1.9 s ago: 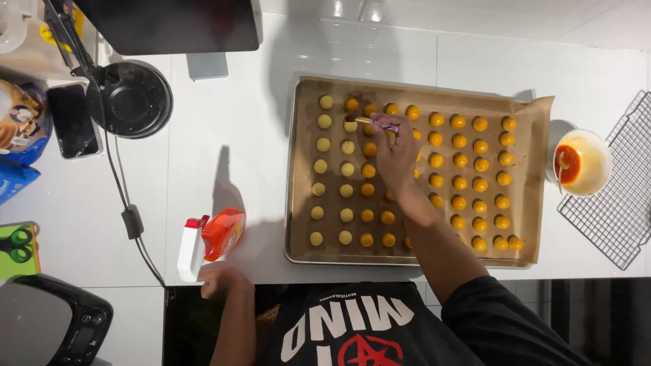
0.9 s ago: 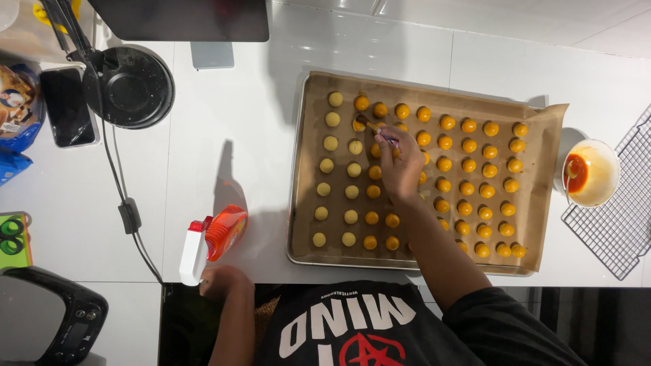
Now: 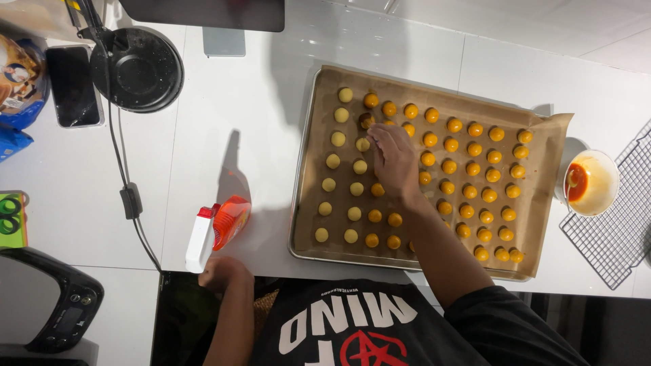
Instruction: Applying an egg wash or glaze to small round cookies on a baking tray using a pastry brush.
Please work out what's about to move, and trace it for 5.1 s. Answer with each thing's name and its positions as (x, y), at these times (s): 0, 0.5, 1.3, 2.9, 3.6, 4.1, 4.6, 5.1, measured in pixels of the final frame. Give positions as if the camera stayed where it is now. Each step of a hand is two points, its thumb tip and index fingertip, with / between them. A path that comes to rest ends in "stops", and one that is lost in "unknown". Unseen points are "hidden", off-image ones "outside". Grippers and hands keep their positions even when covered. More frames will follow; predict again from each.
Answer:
small pastry brush with purple handle: (372, 132) (386, 141) (396, 134) (622, 216) (391, 154) (396, 156) (383, 161) (380, 149)
left hand: (216, 267)/(216, 267) (214, 264)/(216, 265) (206, 264)/(214, 264) (224, 287)/(216, 277) (199, 260)/(212, 261) (206, 262)/(217, 264) (209, 263)/(218, 265) (212, 262)/(221, 265)
right hand: (368, 136)/(369, 131) (392, 149)/(388, 145) (400, 138)/(405, 134) (622, 240)/(618, 229) (396, 157)/(404, 158) (399, 158)/(406, 158) (382, 166)/(389, 163) (379, 154)/(384, 152)

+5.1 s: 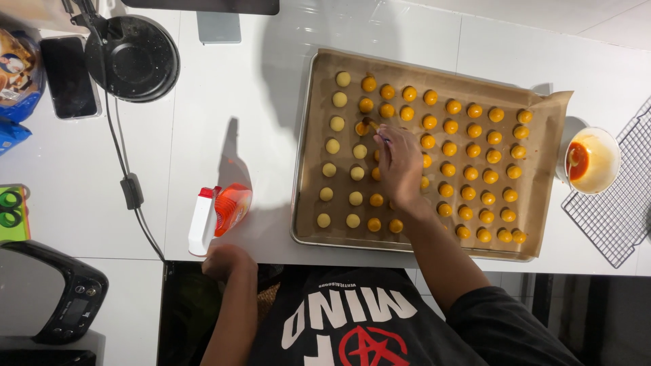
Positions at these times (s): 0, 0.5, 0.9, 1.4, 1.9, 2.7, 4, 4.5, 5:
small pastry brush with purple handle: (378, 130) (365, 143) (379, 146) (393, 119) (375, 114) (392, 132) (620, 186) (615, 195) (481, 168)
right hand: (378, 135)/(382, 133) (370, 155)/(363, 152) (387, 157)/(380, 155) (400, 118)/(408, 109) (378, 112)/(380, 93) (388, 135)/(397, 135) (631, 192)/(634, 191) (617, 215)/(610, 206) (522, 177)/(524, 186)

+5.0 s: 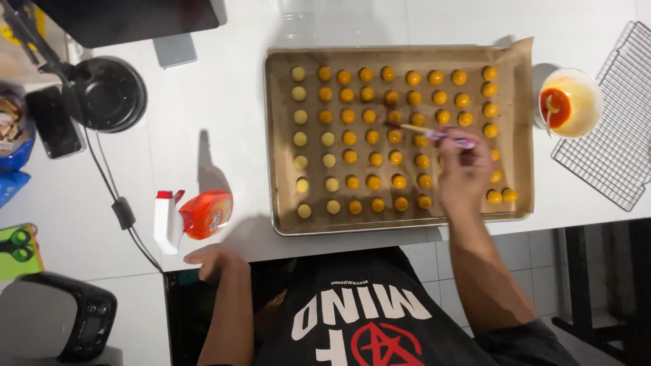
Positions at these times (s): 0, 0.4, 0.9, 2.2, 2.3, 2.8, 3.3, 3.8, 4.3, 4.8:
small pastry brush with purple handle: (428, 132) (340, 149) (340, 147) (329, 159) (332, 160) (342, 145) (349, 130) (317, 126) (331, 122) (319, 140)
right hand: (468, 133)/(471, 141) (388, 141)/(390, 146) (383, 138)/(386, 142) (378, 144)/(383, 146) (385, 146)/(391, 147) (391, 133)/(398, 133) (386, 115)/(392, 112) (358, 95)/(363, 91) (366, 101)/(373, 95) (357, 116)/(363, 111)

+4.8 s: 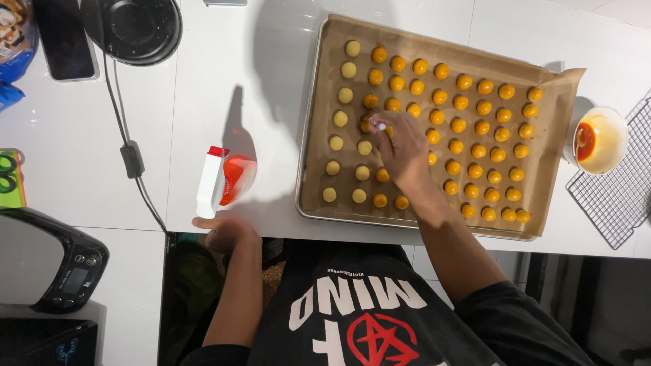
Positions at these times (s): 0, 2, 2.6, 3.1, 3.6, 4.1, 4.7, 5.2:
small pastry brush with purple handle: (375, 124) (620, 178) (619, 175) (444, 149) (397, 155) (393, 149) (392, 160) (375, 166)
right hand: (423, 108)/(434, 104) (642, 190)/(637, 192) (620, 188)/(616, 180) (488, 149)/(487, 141) (408, 157)/(412, 154) (397, 154)/(398, 152) (387, 175)/(385, 173) (378, 179)/(374, 178)

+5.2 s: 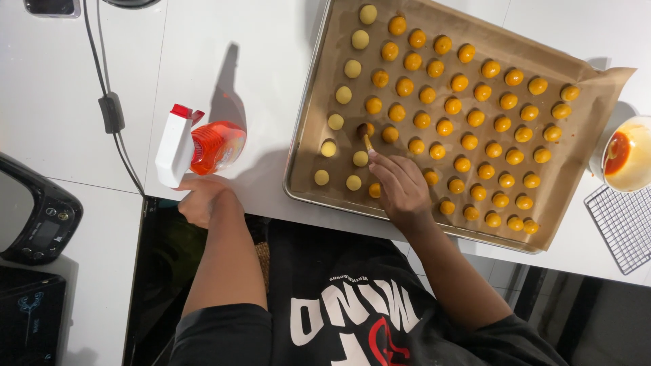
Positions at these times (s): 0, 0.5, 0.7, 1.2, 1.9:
small pastry brush with purple handle: (371, 151) (387, 158) (394, 155) (399, 144) (376, 119)
right hand: (373, 167)/(369, 165) (400, 176)/(387, 174) (413, 174)/(393, 171) (415, 155)/(413, 154) (386, 112)/(388, 100)

